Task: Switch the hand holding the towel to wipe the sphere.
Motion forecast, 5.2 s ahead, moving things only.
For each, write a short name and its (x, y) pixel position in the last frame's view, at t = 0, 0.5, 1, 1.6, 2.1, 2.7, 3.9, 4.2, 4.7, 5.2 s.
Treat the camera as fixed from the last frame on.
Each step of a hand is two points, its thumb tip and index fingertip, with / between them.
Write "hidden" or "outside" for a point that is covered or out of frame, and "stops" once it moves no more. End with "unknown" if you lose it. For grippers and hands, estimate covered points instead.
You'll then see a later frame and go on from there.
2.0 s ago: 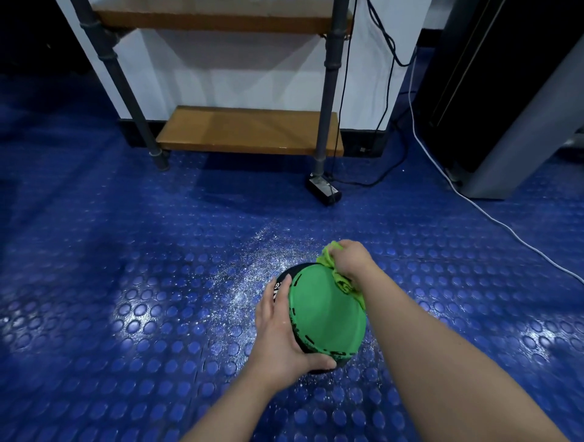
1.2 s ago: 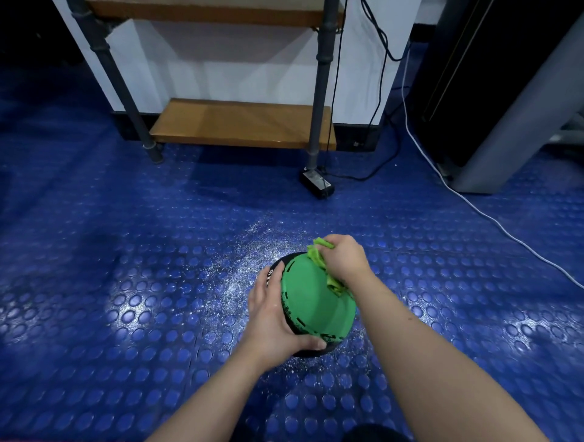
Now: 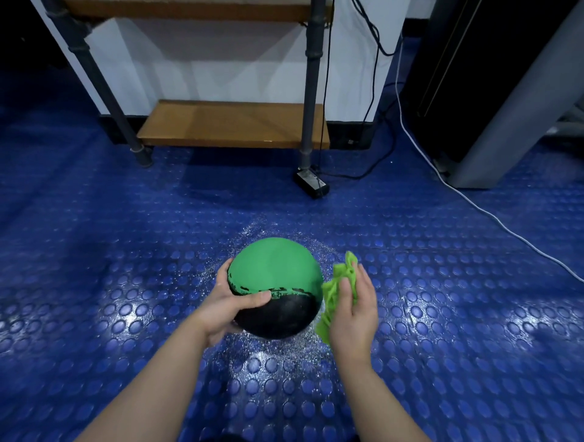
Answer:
green and black 2 kg medicine ball: (276, 287) (271, 273) (280, 274) (280, 287) (289, 305) (294, 307) (305, 300) (296, 318) (305, 301) (284, 304)
lime green towel: (336, 292) (302, 262) (327, 274) (329, 279) (324, 275) (299, 263) (327, 270) (311, 280) (338, 268) (327, 273)
left hand: (275, 302)/(243, 258) (278, 270)/(247, 254) (283, 262)/(251, 253) (255, 277)/(276, 290) (251, 273)/(225, 265) (272, 262)/(278, 250) (277, 261)/(290, 251) (273, 262)/(288, 252) (281, 268)/(289, 254) (247, 278)/(258, 261)
right hand: (346, 280)/(351, 258) (297, 267)/(311, 242) (337, 274)/(334, 264) (332, 258)/(319, 264) (330, 254)/(323, 260) (299, 253)/(309, 250) (326, 258)/(322, 252) (302, 294)/(292, 278) (344, 250)/(339, 258) (327, 251)/(318, 247)

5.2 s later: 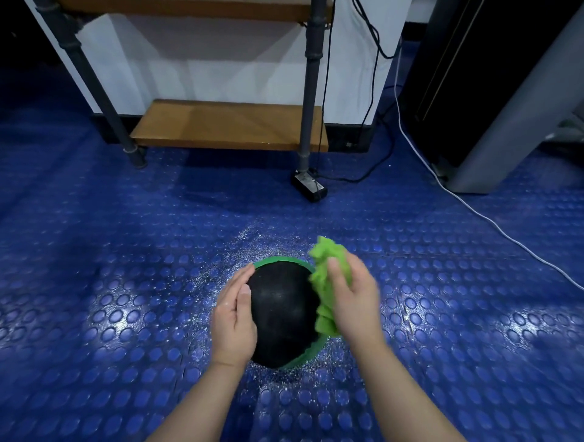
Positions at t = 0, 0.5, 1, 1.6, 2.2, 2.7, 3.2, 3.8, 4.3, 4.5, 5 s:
green and black 2 kg medicine ball: (281, 312) (287, 308) (275, 302) (277, 313) (280, 315) (291, 304) (283, 301) (282, 298) (277, 307) stops
lime green towel: (326, 281) (313, 263) (328, 298) (336, 321) (335, 337) (335, 354) (335, 272) (381, 305) (406, 330) (395, 336) (371, 328)
left hand: (242, 284)/(254, 266) (251, 278)/(263, 262) (240, 266)/(252, 256) (240, 264)/(259, 300) (222, 264)/(236, 288) (248, 265)/(261, 281) (256, 253)/(255, 237) (258, 269)/(263, 246) (240, 267)/(245, 239) (224, 266)/(226, 242) (280, 285)/(289, 253)
right hand: (327, 257)/(317, 253) (307, 245)/(308, 262) (327, 276)/(314, 281) (334, 286)/(325, 305) (336, 304)/(325, 324) (335, 323)/(323, 337) (345, 251)/(330, 249) (396, 280)/(377, 291) (427, 299)/(403, 307) (414, 302)/(390, 311) (384, 295)/(364, 312)

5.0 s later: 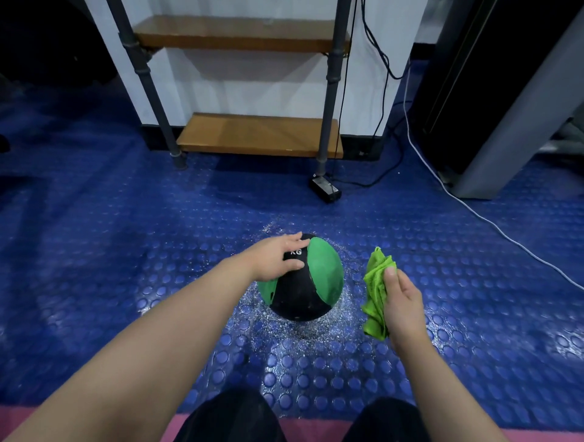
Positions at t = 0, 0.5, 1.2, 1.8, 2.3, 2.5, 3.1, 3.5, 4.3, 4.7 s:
green and black 2 kg medicine ball: (301, 278) (295, 262) (302, 268) (303, 263) (301, 262) (304, 261) (302, 267) stops
lime green towel: (377, 292) (385, 292) (328, 251) (325, 244) (325, 271) (323, 290) (323, 250) (339, 261) (347, 262) (334, 276)
left hand: (303, 260)/(310, 236) (289, 244)/(274, 239) (316, 259)/(292, 224) (312, 249)/(290, 222) (313, 246)/(288, 222) (310, 247)/(286, 222) (308, 261)/(289, 229) (311, 267)/(292, 232) (303, 257)/(288, 227) (301, 261)/(283, 231)
right hand: (388, 266)/(371, 279) (397, 270)/(381, 279) (331, 243)/(340, 224) (331, 227)/(329, 234) (325, 283)/(323, 258) (323, 301)/(321, 275) (332, 238)/(333, 237) (359, 252)/(346, 259) (358, 244)/(346, 254) (339, 263)/(334, 263)

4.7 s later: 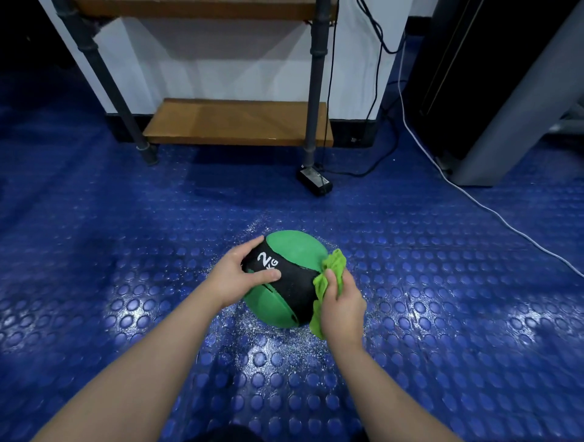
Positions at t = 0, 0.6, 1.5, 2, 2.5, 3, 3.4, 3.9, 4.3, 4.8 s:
green and black 2 kg medicine ball: (287, 278) (290, 286) (294, 288) (301, 288) (305, 292) (307, 288) (302, 289) (305, 286) (297, 291) (298, 330)
lime green towel: (326, 286) (307, 253) (342, 283) (327, 257) (351, 281) (339, 331) (326, 273) (342, 279) (335, 290) (300, 266)
left hand: (286, 273)/(266, 235) (286, 276)/(276, 242) (282, 284)/(276, 248) (288, 281)/(285, 245) (296, 290)/(293, 250) (301, 279)/(294, 243) (301, 278)/(290, 243) (301, 293)/(267, 259) (292, 310)/(263, 265) (291, 265)/(294, 258)
right hand: (330, 272)/(325, 270) (293, 248)/(309, 231) (342, 253)/(334, 268) (316, 229)/(313, 231) (335, 249)/(334, 263) (358, 300)/(341, 307) (329, 259)/(331, 244) (337, 255)/(345, 251) (337, 264)/(332, 263) (318, 232)/(315, 218)

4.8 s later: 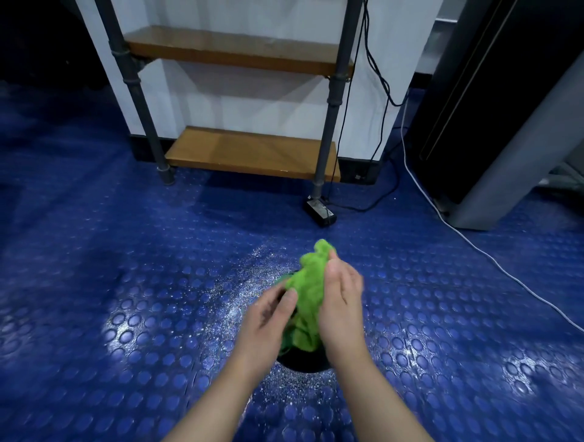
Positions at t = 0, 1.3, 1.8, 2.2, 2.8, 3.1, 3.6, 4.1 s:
green and black 2 kg medicine ball: (304, 355) (292, 318) (291, 325) (302, 315) (295, 310) (297, 310) (294, 313) (299, 315)
lime green towel: (308, 293) (264, 297) (302, 292) (262, 337) (300, 364) (301, 353) (275, 376) (249, 359)
left hand: (301, 291)/(302, 285) (276, 265)/(279, 276) (312, 262)/(307, 271) (250, 309)/(262, 314) (279, 336)/(263, 322) (296, 343)/(282, 313) (266, 347)/(247, 331) (258, 327)/(264, 299)
right hand: (329, 263)/(325, 248) (321, 285)/(330, 277) (324, 287)/(327, 271) (342, 278)/(337, 274) (336, 278)/(333, 277) (332, 279)/(340, 278) (322, 271)/(333, 269) (332, 298)/(335, 292)

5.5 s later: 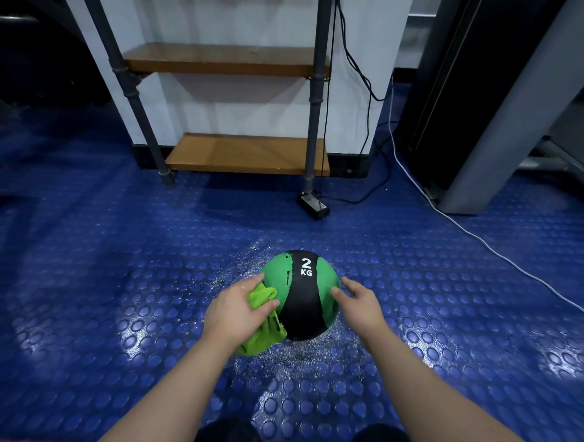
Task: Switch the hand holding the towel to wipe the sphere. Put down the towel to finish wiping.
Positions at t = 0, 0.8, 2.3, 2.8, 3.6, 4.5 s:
lime green towel: (261, 325) (234, 335) (381, 328) (449, 302) (442, 294) (420, 287)
left hand: (278, 298)/(263, 268) (237, 293)/(231, 293) (351, 322)/(332, 294) (396, 278)/(390, 295) (426, 244)/(441, 246) (411, 262)/(402, 244)
right hand: (332, 286)/(341, 275) (340, 290)/(338, 274) (450, 285)/(449, 274) (521, 270)/(519, 278) (496, 304)/(495, 299) (462, 288)/(467, 300)

